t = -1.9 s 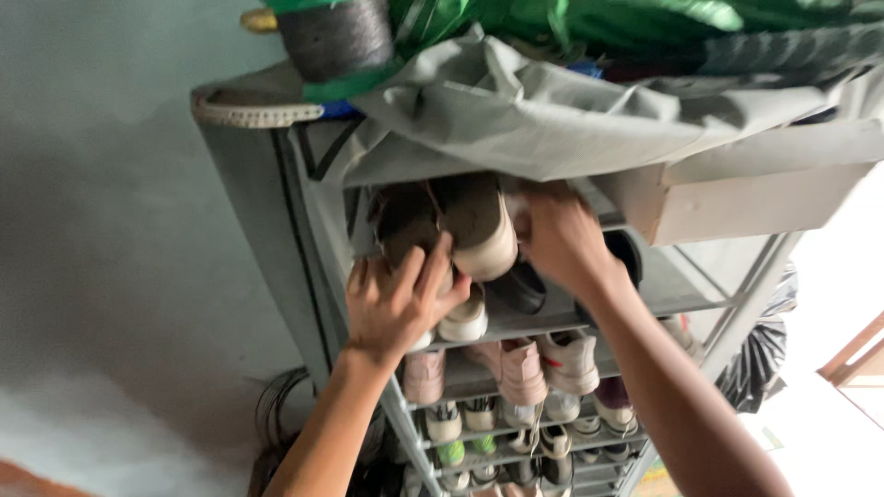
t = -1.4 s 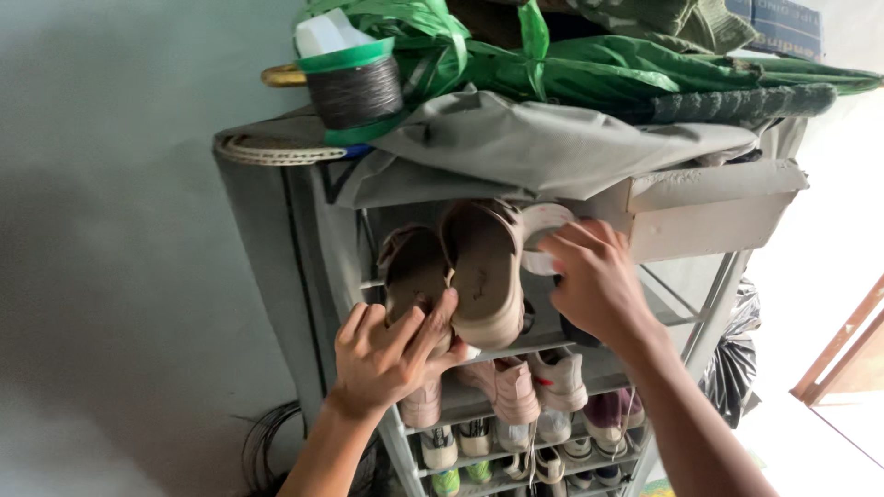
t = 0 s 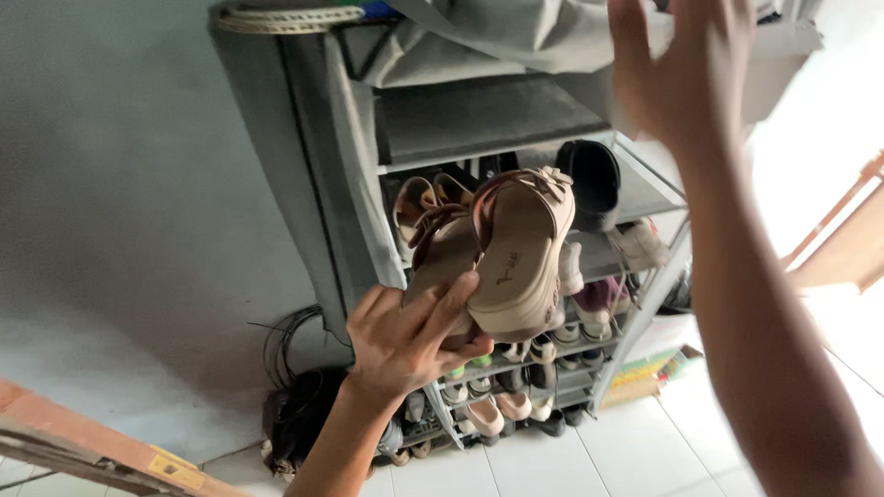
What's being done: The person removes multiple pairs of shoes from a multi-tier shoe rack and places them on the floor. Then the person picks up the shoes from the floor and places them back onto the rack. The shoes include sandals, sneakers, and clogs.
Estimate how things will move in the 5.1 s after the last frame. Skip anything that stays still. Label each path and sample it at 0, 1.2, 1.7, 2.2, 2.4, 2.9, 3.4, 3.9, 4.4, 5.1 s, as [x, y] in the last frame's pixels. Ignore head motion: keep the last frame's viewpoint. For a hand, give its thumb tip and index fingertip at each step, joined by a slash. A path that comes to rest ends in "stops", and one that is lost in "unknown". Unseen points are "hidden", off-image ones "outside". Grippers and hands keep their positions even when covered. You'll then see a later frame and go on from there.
beige buckle sandal (left foot): [445, 262] [754, 426] [719, 459] [654, 458] [637, 465] [641, 478] stops
beige buckle sandal (right foot): [519, 251] [864, 487] [813, 494] [701, 487] outside stops
tan strap sandal with white sole (right foot): [452, 192] [452, 192] [452, 192] [452, 192] [452, 192] [452, 192] [452, 192] [452, 192] [452, 192] [487, 199]
black clog (left foot): [495, 166] [495, 166] [495, 166] [495, 166] [495, 166] [495, 166] [495, 166] [495, 166] [495, 166] [526, 181]
left hand: [497, 337]/[472, 274] [781, 464]/[757, 439] [741, 467]/[727, 469] [671, 476]/[650, 462] [651, 483]/[634, 470] outside/[630, 463] [651, 407]/[644, 414] [532, 304]/[528, 301] [461, 212]/[444, 209] [451, 195]/[437, 175]
right hand: outside outside/[882, 495] outside [715, 494]/[706, 496] outside outside [704, 414]/[709, 427] [607, 296]/[605, 284] [511, 214]/[538, 177] [515, 205]/[541, 179]

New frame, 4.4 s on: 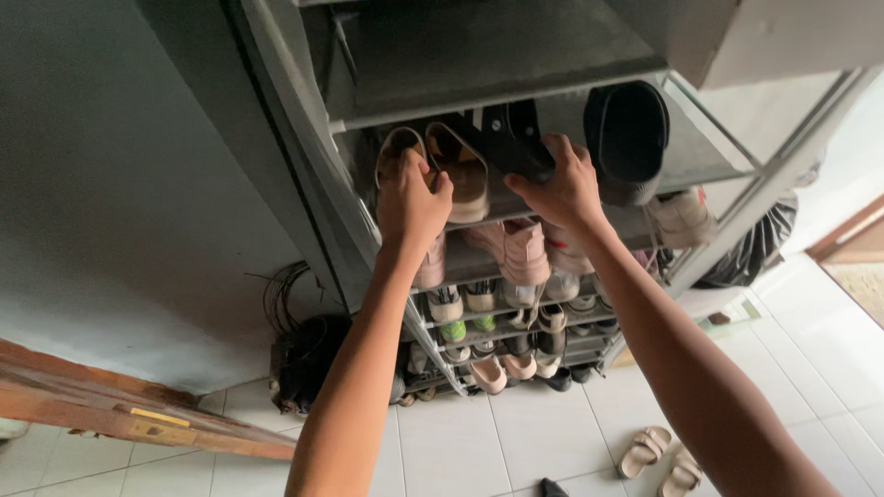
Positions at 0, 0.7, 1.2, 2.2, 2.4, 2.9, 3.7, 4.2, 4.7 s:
tan strap sandal with white sole (left foot): [399, 163] [398, 180] [444, 225] [614, 395] [617, 400] [621, 402] [608, 410] stops
tan strap sandal with white sole (right foot): [459, 173] [465, 174] [507, 210] [656, 444] [659, 444] [654, 423] [642, 412] stops
black clog (left foot): [517, 138] [536, 135] [551, 141] [551, 141] [551, 141] [551, 141] [551, 141] [558, 138] [586, 153]
black clog (right foot): [627, 141] [627, 141] [627, 141] [627, 141] [627, 141] [627, 141] [627, 141] [651, 141] [699, 181]
left hand: [445, 176]/[423, 171] [440, 150]/[422, 123] [463, 189]/[449, 181] [675, 418]/[675, 408] [677, 419]/[678, 410] [683, 417]/[679, 399] [606, 195]/[595, 165] [612, 184]/[580, 139] [629, 228]/[601, 197]
right hand: [510, 178]/[549, 129] [518, 166]/[555, 131] [561, 179]/[566, 161] [702, 458]/[733, 434] [709, 457]/[731, 429] [724, 442]/[730, 420] [652, 201]/[702, 152] [627, 193]/[669, 159] [679, 258]/[727, 218]

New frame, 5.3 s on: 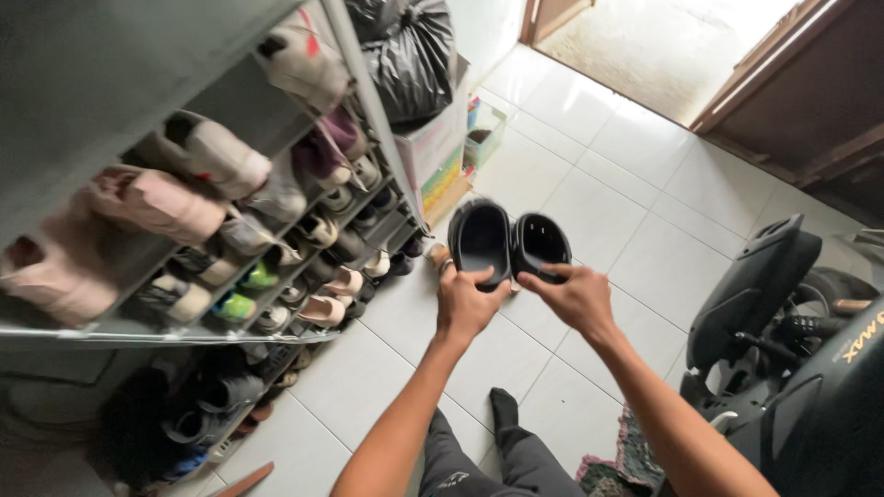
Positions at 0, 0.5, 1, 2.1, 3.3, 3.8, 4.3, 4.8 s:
black clog (left foot): [479, 242] [511, 292] [550, 286] stops
black clog (right foot): [540, 248] [553, 301] [579, 300] stops
pink sneaker (left foot): [58, 269] [58, 269] [58, 269] [58, 269] outside outside outside outside
pink sneaker (right foot): [159, 204] [159, 204] [159, 204] [159, 204] [75, 222] [57, 229] stops
left hand: [510, 284]/[489, 266] [536, 302]/[524, 293] [560, 309]/[548, 288] [187, 236]/[188, 236] [48, 272]/[20, 246] [90, 260]/outside [89, 266]/[30, 284] [140, 276]/[88, 294]
right hand: [520, 279]/[546, 271] [541, 301]/[558, 302] [569, 315]/[589, 297] [281, 160]/[284, 158] [99, 225]/[69, 186] [92, 264]/[60, 191] [114, 268]/[88, 209] [150, 277]/[125, 223]

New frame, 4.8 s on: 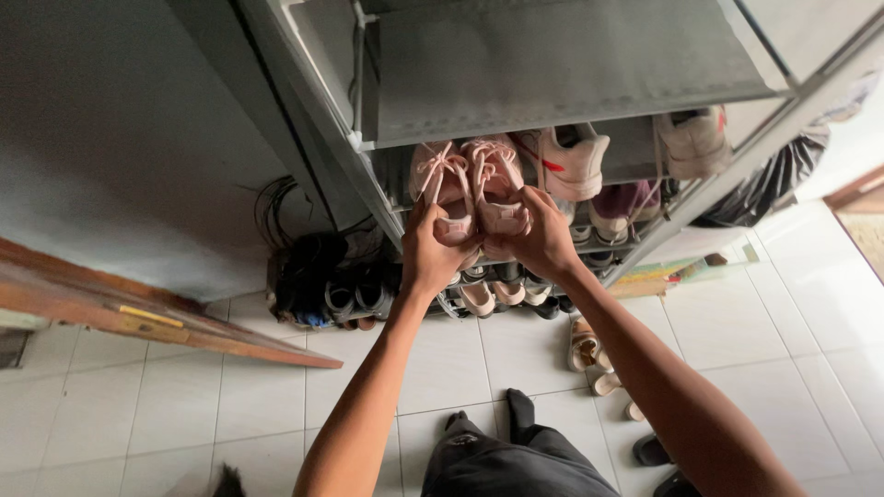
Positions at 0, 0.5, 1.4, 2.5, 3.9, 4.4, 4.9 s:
pink sneaker (left foot): [442, 191] [519, 311] [597, 446] [561, 445] stops
pink sneaker (right foot): [497, 186] [569, 324] [605, 473] [573, 478] stops
white sneaker with red accent (left foot): [566, 160] [566, 160] [566, 160] [566, 160] [553, 198] [543, 201] [543, 202]
white sneaker with red accent (right foot): [692, 141] [692, 141] [692, 141] [692, 141] [604, 197] [594, 199] [590, 201]
left hand: [483, 238]/[447, 224] [515, 364]/[509, 326] [580, 465]/[586, 453] [514, 298]/[522, 288] [571, 202]/[553, 181] [573, 203]/[540, 182] [573, 200]/[544, 183]
right hand: [489, 244]/[507, 197] [556, 378]/[580, 349] [594, 493]/[608, 482] [588, 326]/[586, 333] [608, 178]/[637, 148] [588, 196]/[609, 163] [583, 198]/[603, 171]

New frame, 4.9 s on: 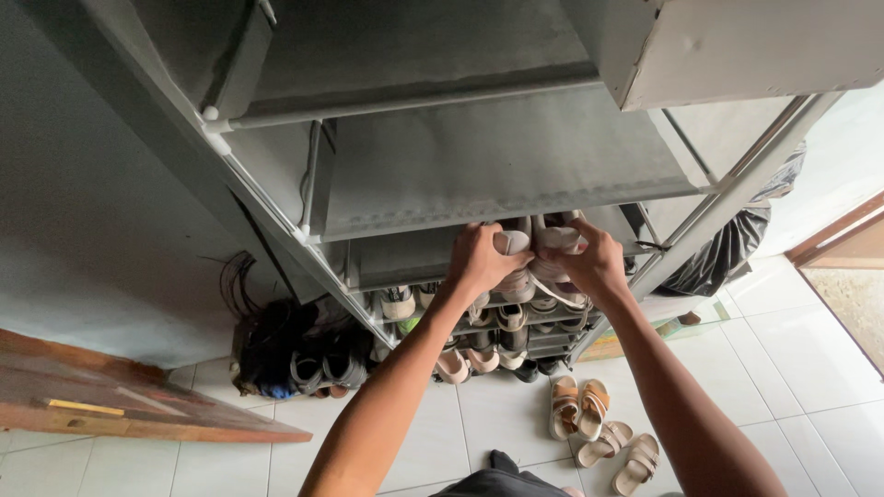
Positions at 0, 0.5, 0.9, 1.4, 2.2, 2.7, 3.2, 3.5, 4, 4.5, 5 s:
white sneaker with red accent (left foot): [511, 257] [506, 251] [525, 317] [497, 457] [505, 437] stops
white sneaker with red accent (right foot): [558, 255] [563, 251] [585, 346] outside [526, 476] stops
left hand: [532, 258]/[504, 240] [520, 287]/[490, 270] [485, 415]/[469, 385] outside/[487, 479] [488, 489]/[488, 474] [446, 455]/[449, 449] [401, 351]/[403, 345] [403, 311]/[399, 289] [407, 290]/[393, 281] [409, 279]/[402, 272] [396, 315]/[391, 305]
right hand: [542, 256]/[562, 229] [541, 286]/[563, 265] [510, 434]/[530, 421] outside outside outside [495, 382]/[499, 371] [459, 329]/[459, 318] [425, 280]/[429, 277] [428, 275]/[430, 271] [428, 305]/[427, 293]

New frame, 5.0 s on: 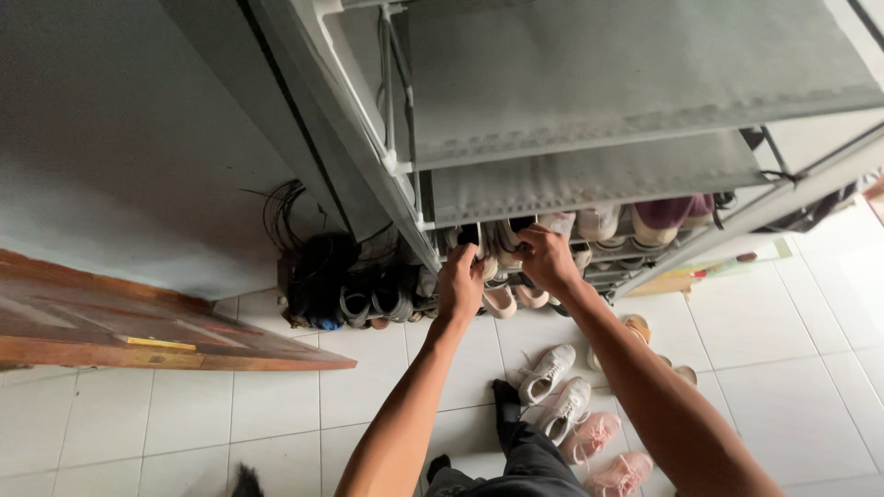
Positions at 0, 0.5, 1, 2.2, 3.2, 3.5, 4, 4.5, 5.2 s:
black and cream sneaker (left foot): [470, 248] [474, 319] [474, 393] [486, 362] stops
black and cream sneaker (right foot): [515, 240] [528, 318] [507, 408] [510, 351] stops
grey sneaker (left foot): [557, 225] [557, 225] [557, 225] [557, 225] [571, 226] [569, 232] [581, 305] outside outside
grey sneaker (right foot): [598, 222] [598, 222] [598, 222] [598, 222] [606, 223] [603, 228] [631, 312] outside outside
left hand: [482, 264]/[477, 252] [467, 396]/[463, 386] [478, 422]/[477, 406] [459, 369]/[461, 360] [581, 234]/[565, 209] [573, 235]/[568, 219] [568, 358]/[564, 343] outside outside
right hand: [518, 253]/[518, 239] [507, 397]/[511, 382] [492, 438]/[497, 419] [554, 391]/[554, 382] [603, 236]/[615, 189] [606, 231]/[615, 203] [610, 364]/[626, 354] outside outside

